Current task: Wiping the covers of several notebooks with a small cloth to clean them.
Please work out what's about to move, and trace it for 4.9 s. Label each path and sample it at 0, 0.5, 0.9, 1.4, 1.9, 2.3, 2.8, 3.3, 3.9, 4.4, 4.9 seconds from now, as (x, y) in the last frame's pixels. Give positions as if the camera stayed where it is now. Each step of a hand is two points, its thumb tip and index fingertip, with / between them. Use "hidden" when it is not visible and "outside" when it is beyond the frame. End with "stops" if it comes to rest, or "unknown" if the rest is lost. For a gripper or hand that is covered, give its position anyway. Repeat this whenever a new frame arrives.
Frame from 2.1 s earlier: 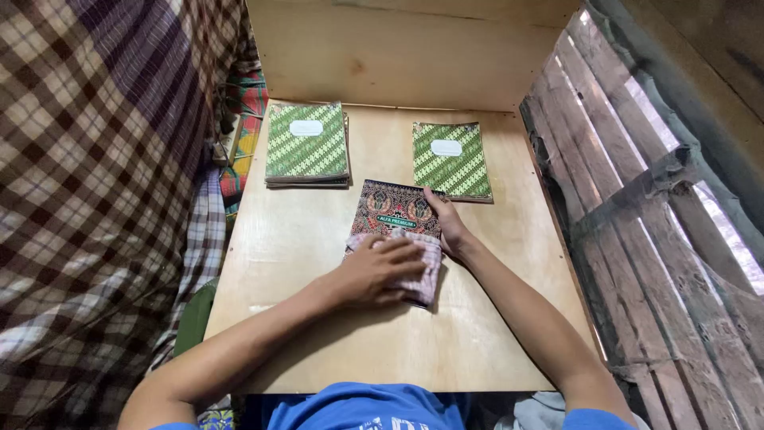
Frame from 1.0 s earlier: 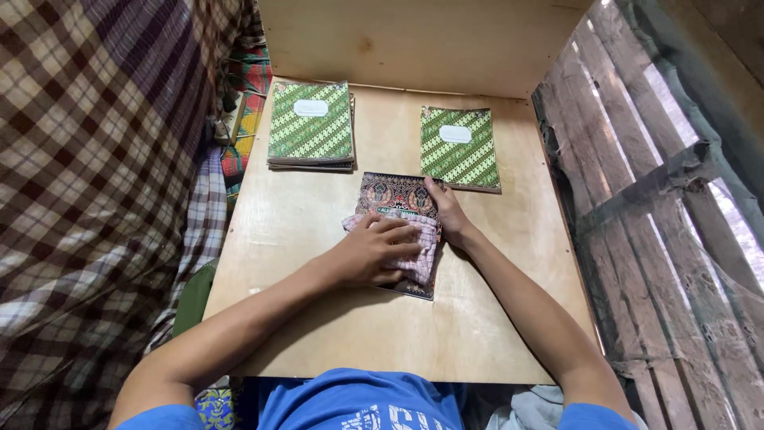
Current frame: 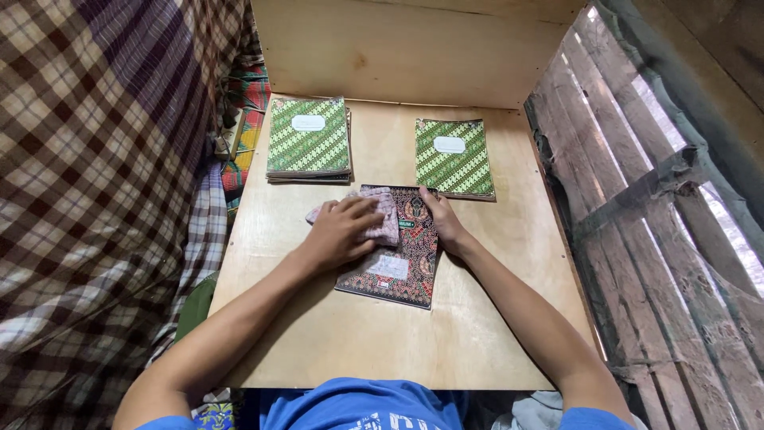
pink checked cloth: (362, 216) (378, 237) (405, 267) (394, 257) (367, 224) (402, 264) (404, 268) (362, 224) (369, 228) (403, 264) (410, 273)
left hand: (373, 246)/(382, 218) (388, 265)/(398, 239) (401, 303)/(433, 271) (393, 290)/(418, 256) (376, 253)/(390, 218) (399, 301)/(426, 273) (398, 303)/(424, 266) (375, 256)/(389, 222) (379, 262)/(396, 230) (399, 303)/(425, 272) (405, 308)/(430, 277)

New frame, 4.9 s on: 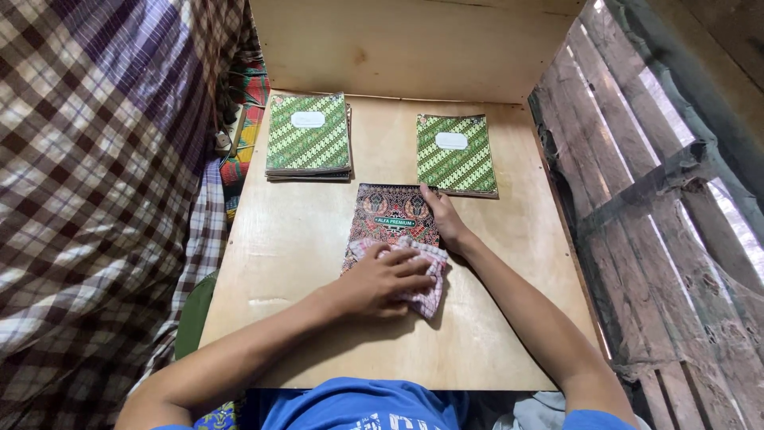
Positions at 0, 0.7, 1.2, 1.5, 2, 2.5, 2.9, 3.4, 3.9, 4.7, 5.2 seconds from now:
pink checked cloth: (408, 272) (402, 270) (380, 238) (387, 247) (404, 275) (378, 241) (364, 235) (388, 257) (395, 268) (372, 241) (390, 261)
left hand: (404, 308)/(429, 276) (400, 308)/(425, 279) (384, 267)/(402, 236) (390, 280)/(408, 253) (406, 315)/(429, 281) (385, 272)/(394, 239) (380, 262)/(387, 236) (389, 292)/(408, 261) (400, 304)/(420, 273) (375, 275)/(394, 245) (387, 295)/(411, 267)
right hand: (422, 183)/(406, 200) (419, 183)/(403, 200) (421, 182)/(406, 196) (420, 184)/(404, 202) (420, 184)/(404, 200) (428, 183)/(417, 198) (430, 184)/(430, 206) (427, 183)/(418, 206) (429, 182)/(422, 206) stops

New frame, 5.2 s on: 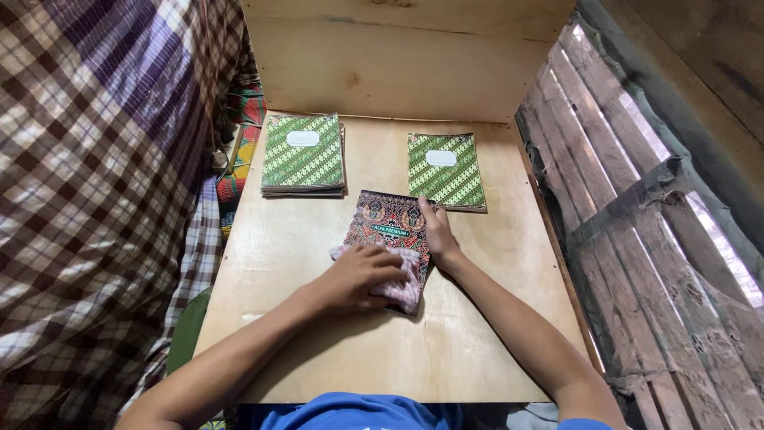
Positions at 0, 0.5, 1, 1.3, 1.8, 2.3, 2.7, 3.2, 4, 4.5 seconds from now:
pink checked cloth: (386, 274) (385, 274) (355, 244) (377, 266) (388, 277) (358, 243) (365, 247) (391, 286) (365, 250) (387, 276)
left hand: (383, 308)/(406, 280) (387, 302)/(401, 274) (361, 272)/(377, 242) (380, 297)/(398, 269) (389, 307)/(406, 278) (364, 270)/(376, 237) (368, 279)/(387, 251) (390, 320)/(415, 291) (373, 281)/(387, 250) (387, 309)/(408, 280)

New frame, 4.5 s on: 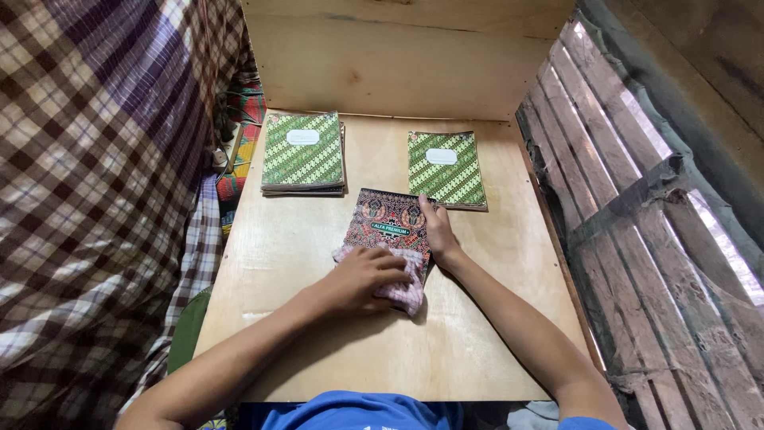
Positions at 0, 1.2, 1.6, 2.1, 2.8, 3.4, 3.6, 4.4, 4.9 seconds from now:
pink checked cloth: (388, 276) (390, 280) (359, 241) (372, 249) (361, 244) (357, 236) (389, 262) (386, 271) (394, 275)
left hand: (388, 309)/(409, 280) (392, 313)/(412, 285) (373, 275)/(381, 244) (377, 284)/(393, 252) (372, 276)/(384, 245) (368, 270)/(382, 238) (394, 292)/(404, 261) (389, 304)/(408, 276) (394, 308)/(415, 279)

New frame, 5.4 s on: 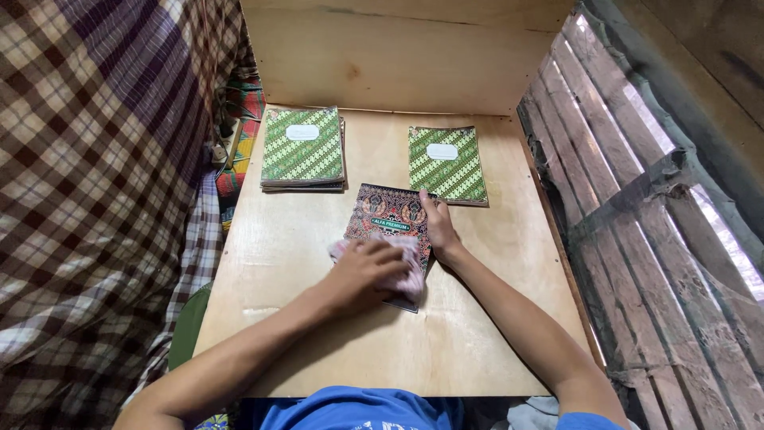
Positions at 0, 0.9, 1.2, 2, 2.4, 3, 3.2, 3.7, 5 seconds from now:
pink checked cloth: (387, 262) (376, 248) (367, 241) (387, 265) (363, 239) (354, 234) (390, 270) (361, 236) (366, 235)
left hand: (388, 292)/(405, 262) (385, 284)/(397, 251) (381, 274)/(388, 243) (389, 299)/(407, 268) (375, 273)/(384, 239) (367, 264)/(375, 232) (394, 304)/(411, 270) (375, 267)/(383, 233) (384, 263)/(388, 229)

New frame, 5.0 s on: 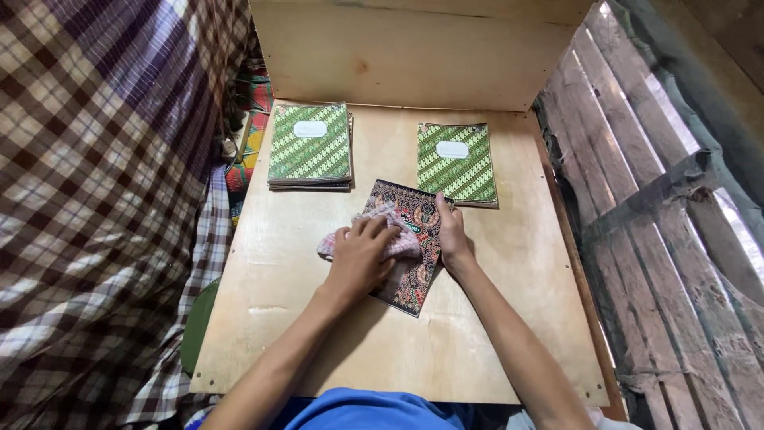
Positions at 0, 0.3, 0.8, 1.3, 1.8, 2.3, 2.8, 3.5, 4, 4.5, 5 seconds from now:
pink checked cloth: (374, 234) (397, 253) (405, 262) (382, 243) (369, 238) (364, 232) (376, 236) (366, 229) (365, 228) (372, 231) (381, 238)
left hand: (391, 263)/(396, 229) (405, 289)/(420, 253) (406, 296)/(426, 259) (391, 282)/(401, 244) (386, 269)/(388, 231) (379, 262)/(383, 228) (384, 267)/(393, 234) (382, 260)/(388, 227) (381, 260)/(387, 227) (383, 264)/(393, 231) (389, 271)/(400, 239)

